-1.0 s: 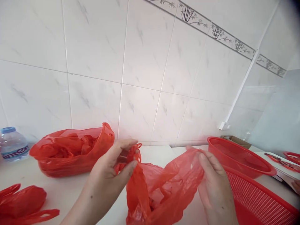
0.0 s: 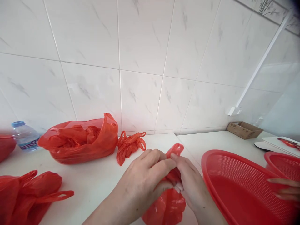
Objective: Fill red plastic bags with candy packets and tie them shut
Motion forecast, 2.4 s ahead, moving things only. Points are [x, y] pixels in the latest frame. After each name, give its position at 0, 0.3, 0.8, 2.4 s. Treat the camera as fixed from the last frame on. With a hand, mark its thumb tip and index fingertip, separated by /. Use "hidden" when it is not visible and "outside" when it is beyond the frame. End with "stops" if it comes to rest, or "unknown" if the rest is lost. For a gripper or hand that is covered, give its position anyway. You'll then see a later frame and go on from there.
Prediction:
left hand: [165, 175]/[175, 171] [152, 163]/[158, 165] [156, 166]/[158, 170] [159, 214]/[168, 200]
right hand: [169, 153]/[173, 173] [182, 157]/[162, 166] [171, 162]/[160, 156] [171, 208]/[161, 180]

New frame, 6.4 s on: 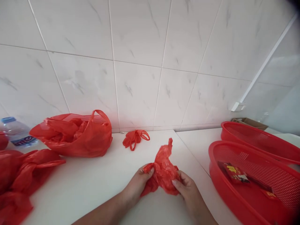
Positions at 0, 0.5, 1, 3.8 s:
red plastic bag: [163, 171] [166, 163] [167, 167] [160, 172]
left hand: [155, 167]/[159, 172] [146, 162]/[141, 166] [167, 173]/[165, 170] [163, 189]/[166, 184]
right hand: [173, 178]/[169, 176] [190, 168]/[190, 168] [180, 180]/[179, 180] [173, 189]/[166, 187]

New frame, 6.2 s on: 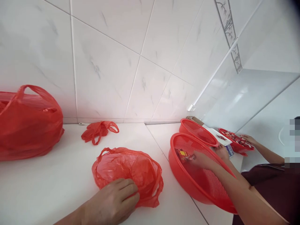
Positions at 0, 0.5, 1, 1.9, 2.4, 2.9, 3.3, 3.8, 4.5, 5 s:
red plastic bag: [129, 172] [133, 169] [138, 170] [137, 176] [136, 175] [139, 177] [137, 178] [135, 179] [101, 191] [101, 207]
bunch of colorful candy packets: hidden [180, 153] [182, 143] [132, 169] [132, 169] [132, 169] [132, 169] [132, 169] hidden hidden
left hand: [136, 199]/[135, 206] [134, 197]/[142, 194] [134, 192]/[139, 192] [134, 196]/[137, 200] [134, 195]/[137, 201] [133, 198]/[140, 191] [113, 156]/[108, 144] [110, 151]/[110, 153] [34, 129]/[16, 141] [105, 171]/[105, 162]

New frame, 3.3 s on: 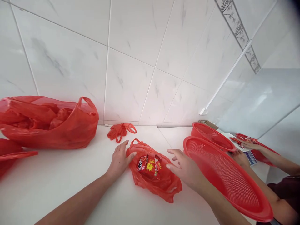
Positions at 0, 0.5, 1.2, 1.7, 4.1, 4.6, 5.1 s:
red plastic bag: [154, 172] [154, 171] [137, 167] [137, 179] [122, 180] [9, 176] [9, 176]
left hand: [134, 151]/[130, 141] [133, 145]/[133, 148] [108, 122]/[101, 129] [141, 152]/[142, 146] [116, 175]/[126, 173] [58, 162]/[73, 138] unknown

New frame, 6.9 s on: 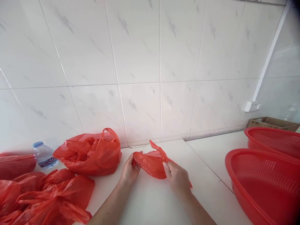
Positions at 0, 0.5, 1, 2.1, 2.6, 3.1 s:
red plastic bag: [154, 163] [168, 170] [159, 159] [161, 168] [160, 166] [165, 179]
left hand: [134, 153]/[138, 152] [164, 173]/[161, 175] unknown
right hand: [167, 163]/[174, 175] [164, 163]/[166, 171] [182, 162]/[182, 161] [161, 162]/[159, 167] [167, 173]/[169, 159] [177, 197]/[171, 180]

